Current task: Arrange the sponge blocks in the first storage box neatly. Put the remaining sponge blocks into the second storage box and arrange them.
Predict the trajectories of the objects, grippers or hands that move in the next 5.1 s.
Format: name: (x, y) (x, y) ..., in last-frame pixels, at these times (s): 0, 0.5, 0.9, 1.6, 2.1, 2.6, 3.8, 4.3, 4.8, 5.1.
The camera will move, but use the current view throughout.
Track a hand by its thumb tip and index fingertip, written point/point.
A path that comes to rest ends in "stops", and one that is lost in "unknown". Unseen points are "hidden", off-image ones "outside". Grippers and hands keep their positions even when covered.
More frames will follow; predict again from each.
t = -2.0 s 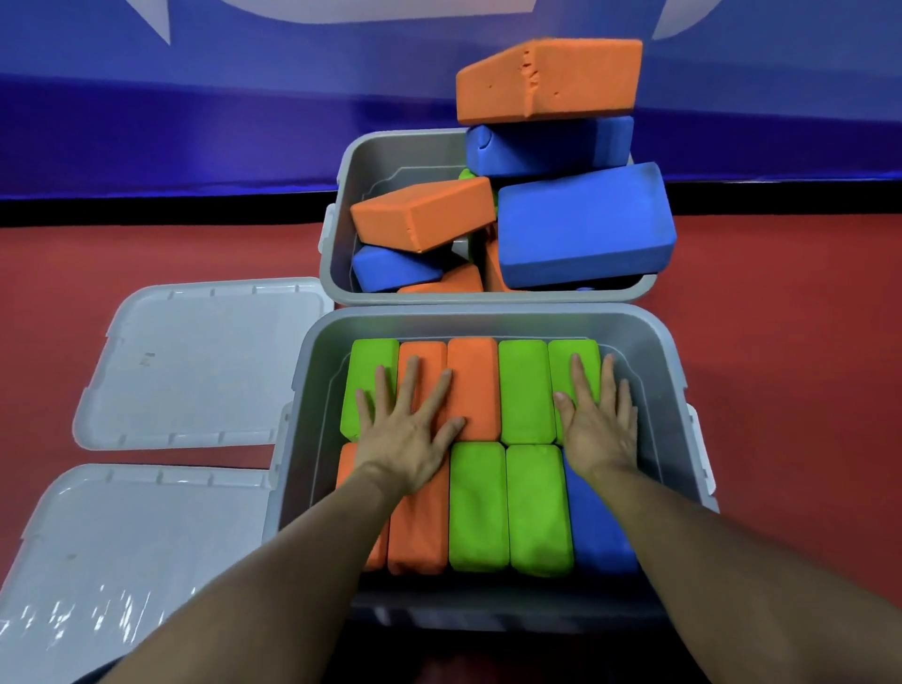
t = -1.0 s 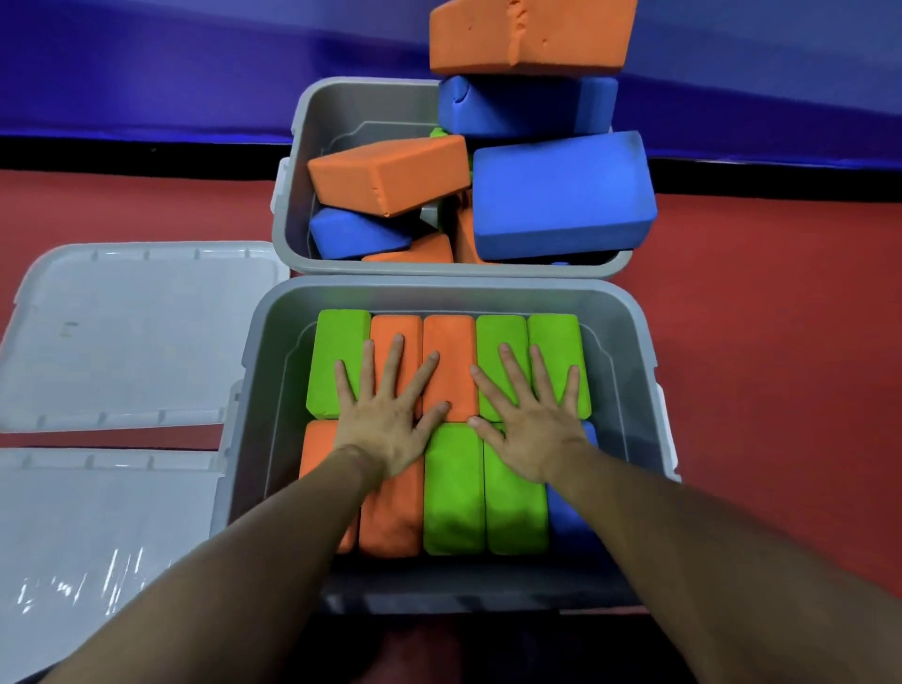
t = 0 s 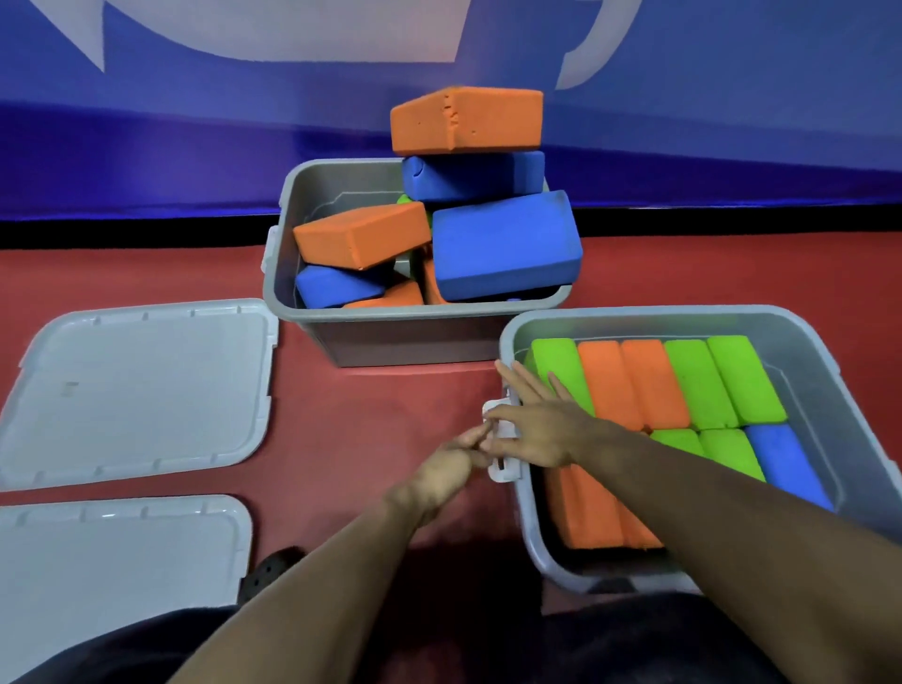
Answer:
gray storage box with neatly packed blocks: (698, 444) (804, 424) (768, 420) stops
gray storage box with jumbled blocks: (419, 261) (419, 261) (417, 258) (434, 366) (440, 405) (450, 436) stops
orange sponge block: (362, 234) (362, 234) (362, 234) (362, 234) (362, 234) (378, 428) (312, 329) (283, 324) (282, 313) (280, 315)
blue sponge block: (337, 286) (337, 286) (337, 286) (337, 286) (337, 286) (337, 286) (337, 286) (359, 459) (354, 436) (354, 437)
left hand: (491, 465)/(498, 431) (455, 333)/(459, 337) (433, 301)/(438, 307) (452, 469)/(447, 493) (403, 555)/(396, 532) (341, 470)/(355, 518) (253, 308)/(246, 326) (202, 301)/(196, 319) (182, 289)/(179, 308) (175, 292)/(178, 311)
right hand: (483, 447)/(483, 415) (639, 411)/(630, 373) (605, 380)/(613, 342) (479, 463)/(486, 448) (482, 538)/(504, 518) (442, 534)/(478, 539) (286, 377)/(301, 328) (311, 482)/(351, 480) (322, 424)/(387, 433) (324, 426)/(365, 444)

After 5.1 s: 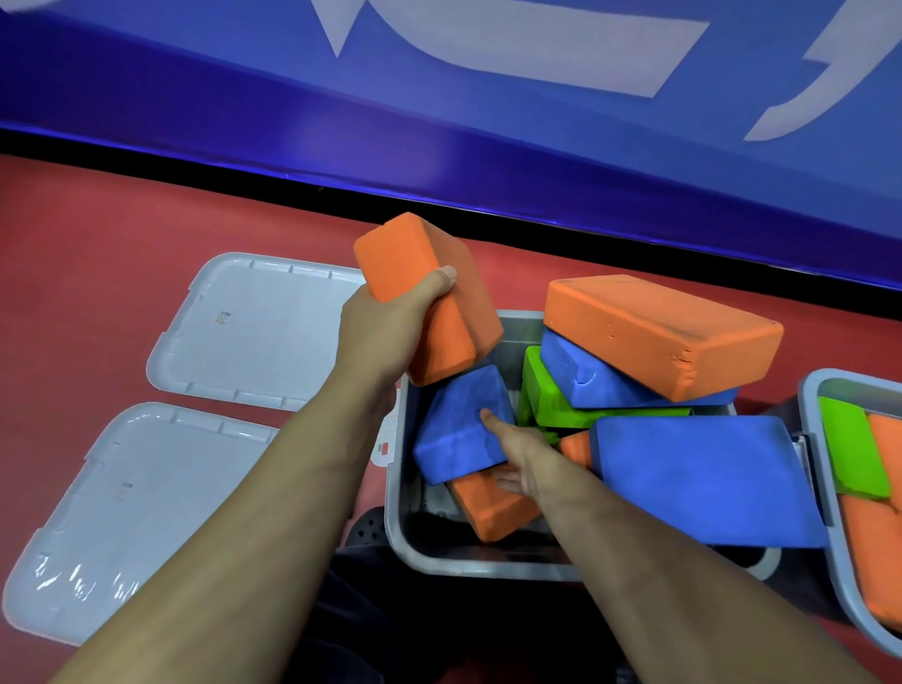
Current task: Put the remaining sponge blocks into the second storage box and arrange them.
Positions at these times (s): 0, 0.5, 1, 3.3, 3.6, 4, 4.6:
orange sponge block: (430, 298) (411, 292) (434, 292) (429, 299) (409, 289) (387, 291) (382, 302)
orange sponge block: (495, 501) (495, 501) (495, 501) (486, 473) (486, 449) (474, 414) (479, 397)
blue sponge block: (464, 424) (490, 422) (550, 426) (700, 487) stops
left hand: (454, 271)/(435, 285) (439, 263)/(414, 275) (460, 258)/(423, 278) (456, 267)/(430, 288) (435, 254)/(409, 273) (414, 258)/(392, 278) (419, 270)/(395, 293)
right hand: (477, 409)/(497, 434) (495, 380)/(525, 404) (558, 348)/(592, 372) (487, 454)/(508, 480) (475, 437)/(535, 454) (451, 410)/(507, 399) (469, 398)/(488, 402)

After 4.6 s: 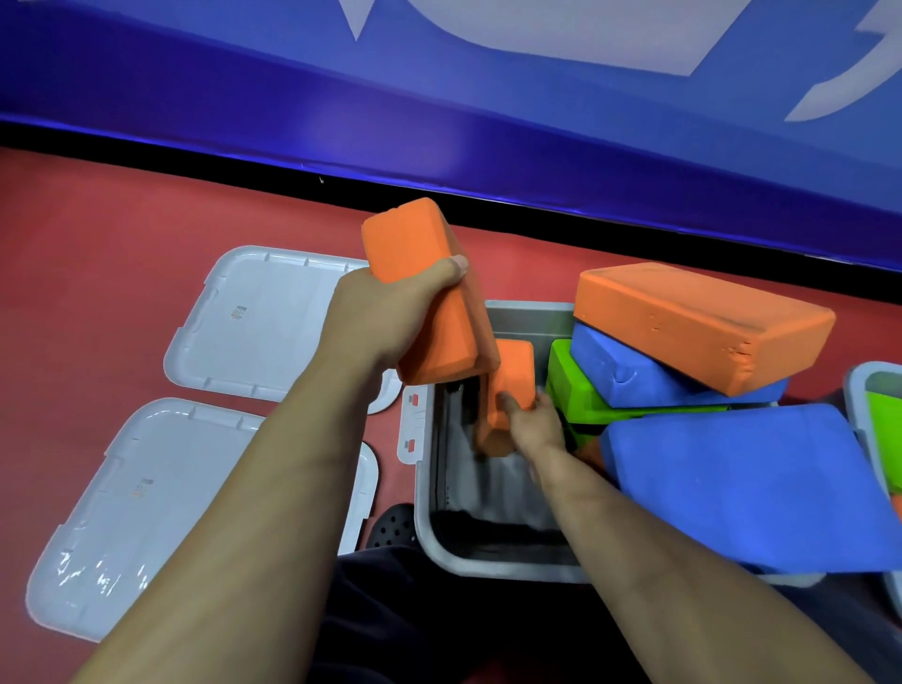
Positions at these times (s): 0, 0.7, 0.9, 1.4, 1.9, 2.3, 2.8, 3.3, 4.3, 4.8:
orange sponge block: (431, 290) (543, 397) (553, 421) (554, 457) (526, 473) (508, 488) stops
orange sponge block: (506, 392) hidden hidden hidden (530, 378) (530, 378) (530, 378) (521, 372) (512, 374) (576, 397)
left hand: (462, 257)/(434, 282) (548, 322)/(505, 372) (548, 340)/(512, 387) (553, 383)/(525, 419) (524, 435)/(512, 457) (510, 458)/(494, 483) (505, 459)/(496, 473) (492, 415)/(491, 404) (497, 400)/(475, 406) (652, 329)/(654, 358)
right hand: (497, 394)/(516, 398) (566, 309)/(532, 367) (565, 337)/(547, 394) (560, 376)/(553, 427) (528, 428)/(521, 452) (511, 455)/(502, 469) (509, 453)/(504, 467) (516, 412)/(520, 401) (508, 406)/(522, 383) (704, 382)/(736, 330)

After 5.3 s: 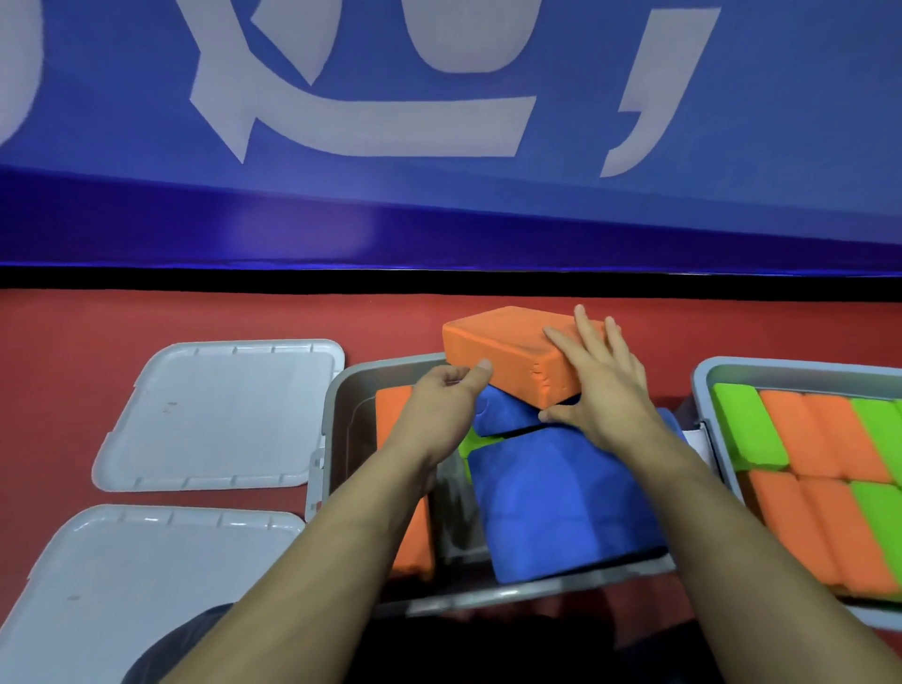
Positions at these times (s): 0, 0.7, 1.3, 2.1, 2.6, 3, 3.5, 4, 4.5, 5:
chipped orange sponge block: (521, 353) (429, 298) (366, 367) (375, 376) (360, 374) (345, 368) (332, 367) (337, 375) (346, 382) (351, 390)
dented blue sponge block: (519, 410) (519, 410) (519, 410) (533, 385) (531, 378) (503, 351) (472, 343) (441, 366) (430, 390) (431, 431)
left hand: (495, 358)/(493, 379) (461, 328)/(437, 295) (381, 351)/(323, 341) (381, 347)/(324, 348) (362, 345)/(309, 348) (346, 338)/(297, 348) (337, 338)/(288, 354) (343, 349)/(287, 357) (353, 359)/(301, 365) (358, 363)/(308, 371)
right hand: (538, 419)/(547, 327) (483, 303)/(461, 305) (481, 363)/(492, 348) (553, 361)/(617, 361) (545, 368)/(620, 363) (508, 355)/(555, 310) (496, 334)/(530, 314) (438, 377)/(467, 340) (415, 413)/(438, 375) (410, 421)/(440, 422)

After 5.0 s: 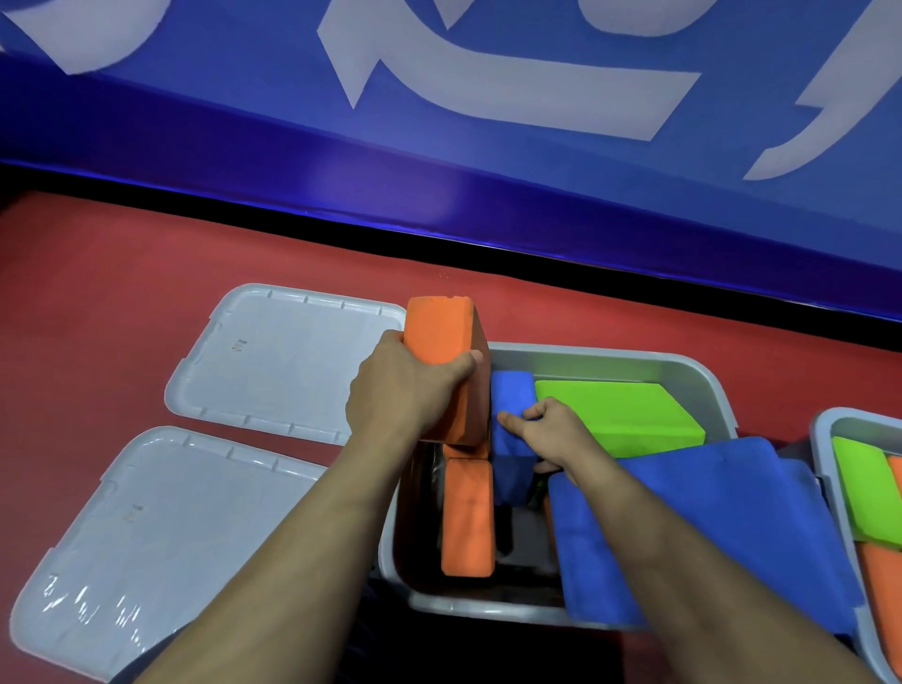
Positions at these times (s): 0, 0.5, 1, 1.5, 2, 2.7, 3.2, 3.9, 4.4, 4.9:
chipped orange sponge block: (447, 369) (439, 366) (434, 368) (439, 368) (452, 369) (453, 367) (456, 369) (454, 368) (458, 369) (479, 343)
blue sponge block: (691, 533) (691, 533) (691, 533) (691, 533) (691, 533) (691, 533) (568, 535) (528, 521) (523, 520) (535, 542)
left hand: (477, 347)/(415, 344) (468, 344)/(409, 336) (460, 341)/(397, 339) (465, 342)/(404, 340) (483, 344)/(424, 344) (482, 345)/(424, 344) (489, 346)/(425, 340) (488, 344)/(425, 338) (492, 350)/(428, 335) (513, 318)/(455, 334)
right hand: (498, 413)/(526, 420) (472, 420)/(537, 397) (490, 429)/(518, 413) (501, 427)/(533, 412) (520, 443)/(519, 431) (522, 441)/(537, 405) (546, 511)/(586, 465) (497, 499)/(544, 447) (490, 501)/(535, 494) (550, 489)/(564, 483)

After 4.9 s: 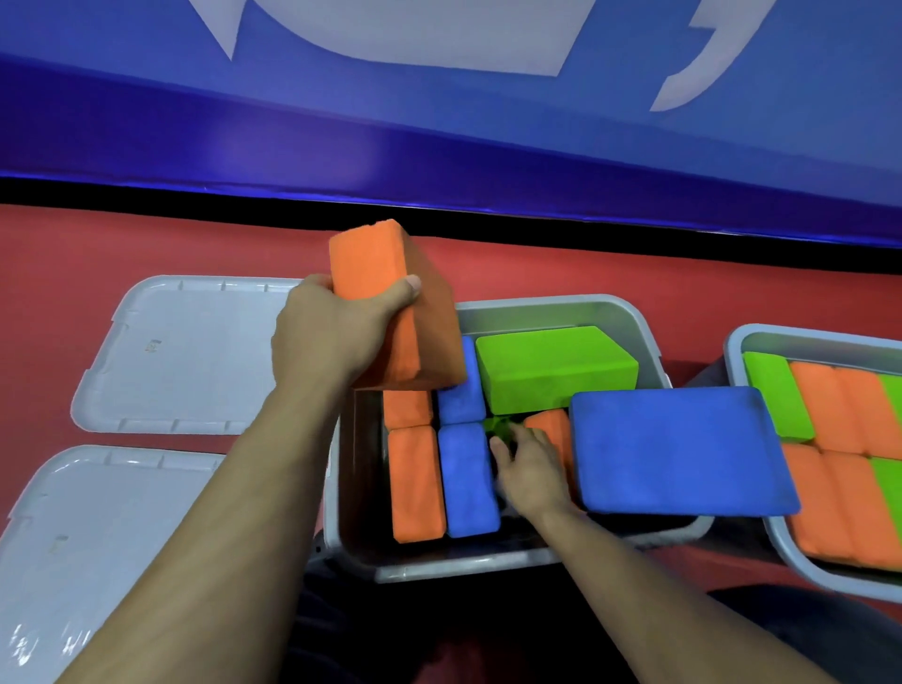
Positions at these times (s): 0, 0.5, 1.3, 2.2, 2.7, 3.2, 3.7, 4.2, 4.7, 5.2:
chipped orange sponge block: (396, 306) (424, 329) (416, 318) (400, 318) (401, 348) stops
orange sponge block: (552, 444) (544, 452) (558, 493) (558, 493) (558, 493) (538, 469) (523, 472) (529, 482) stops
blue sponge block: (682, 451) (682, 451) (685, 457) (428, 429) (428, 429) (434, 430) (439, 429) (449, 421) (483, 448) (483, 448)
green sponge block: (555, 368) (555, 368) (555, 368) (555, 368) (555, 368) (555, 368) (555, 368) (559, 371) (610, 322) (614, 378)
left hand: (419, 274)/(364, 299) (445, 290)/(391, 319) (433, 275)/(387, 311) (361, 288)/(347, 318) (374, 347)/(284, 333) (469, 512)/(473, 408) (469, 513)/(480, 410) (474, 498)/(470, 410) (579, 365)/(535, 337) (647, 351)/(604, 362)
right hand: (494, 443)/(508, 434) (512, 471)/(551, 430) (692, 426)/(728, 430) (474, 439)/(490, 452) (555, 442)/(592, 452) (504, 483)/(548, 461) (493, 465)/(534, 450) (558, 346)/(543, 390) (588, 357)/(649, 340) (664, 335)/(615, 368)

